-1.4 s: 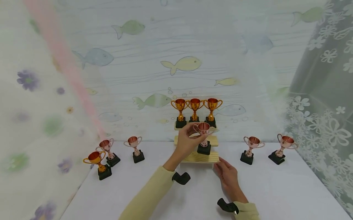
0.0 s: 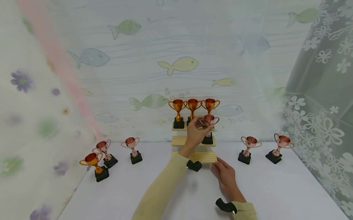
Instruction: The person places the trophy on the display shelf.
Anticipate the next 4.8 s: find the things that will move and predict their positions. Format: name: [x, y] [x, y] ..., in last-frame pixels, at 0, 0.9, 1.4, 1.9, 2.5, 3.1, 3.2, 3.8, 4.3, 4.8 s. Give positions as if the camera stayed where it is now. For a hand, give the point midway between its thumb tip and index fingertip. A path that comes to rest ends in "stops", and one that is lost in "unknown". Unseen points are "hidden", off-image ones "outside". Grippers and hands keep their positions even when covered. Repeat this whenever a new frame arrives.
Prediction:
left hand: [207, 122] [186, 144] [160, 154] [131, 168] [122, 167] [125, 149] [126, 147] [129, 142] stops

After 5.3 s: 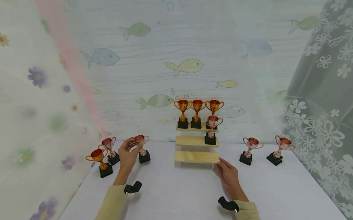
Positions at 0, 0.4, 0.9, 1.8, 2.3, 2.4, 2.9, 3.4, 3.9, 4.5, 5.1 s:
rose-gold trophy with black base: [142, 149] [146, 148] [159, 144] [183, 137] [190, 133] [192, 132] [195, 130] stops
left hand: [138, 140] [141, 139] [155, 135] [180, 128] [189, 124] [191, 123] [194, 121] [195, 121] [193, 121] [175, 132] [117, 146]

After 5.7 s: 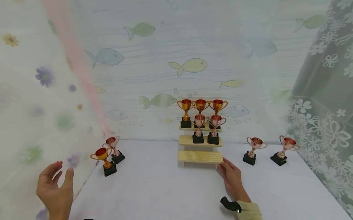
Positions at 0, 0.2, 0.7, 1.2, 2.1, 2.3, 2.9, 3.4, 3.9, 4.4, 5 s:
gold trophy with black base: [105, 162] [105, 162] [105, 162] [105, 162] [105, 162] [105, 162] [106, 161] [106, 162] [105, 161] [108, 165] [130, 165]
left hand: [64, 164] [69, 167] [86, 166] [96, 163] [99, 161] [98, 159] [96, 155] [102, 151] [101, 150] [103, 153] [127, 155]

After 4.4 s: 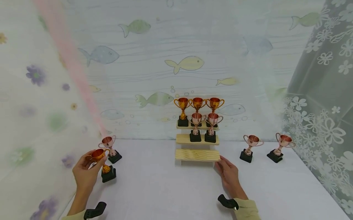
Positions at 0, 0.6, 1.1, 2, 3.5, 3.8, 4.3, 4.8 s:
gold trophy with black base: [104, 166] [126, 164] [144, 162] [163, 144] [182, 128] stops
left hand: [99, 153] [124, 154] [142, 151] [161, 134] [183, 118] [183, 118] [173, 124] [154, 139]

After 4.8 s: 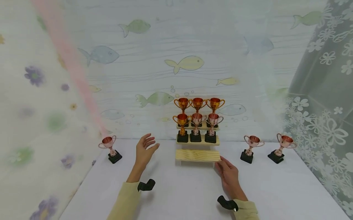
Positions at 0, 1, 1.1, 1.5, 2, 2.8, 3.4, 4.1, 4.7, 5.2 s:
rose-gold trophy with black base: [111, 150] [111, 150] [111, 150] [111, 150] [110, 150] [115, 152] [126, 156] [157, 153] [176, 147] [183, 146]
left hand: [154, 139] [98, 161] [97, 159] [97, 146] [105, 140] [108, 142] [122, 145] [154, 145] [174, 138] [181, 136]

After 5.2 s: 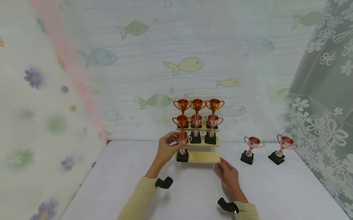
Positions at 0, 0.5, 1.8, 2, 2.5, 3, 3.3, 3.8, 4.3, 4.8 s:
left hand: [181, 137] [182, 135] [165, 143] [168, 152] [174, 158] stops
right hand: [219, 160] [219, 160] [219, 160] [219, 160] [226, 163] [254, 161] [258, 154] [254, 143] [250, 141] [250, 142]

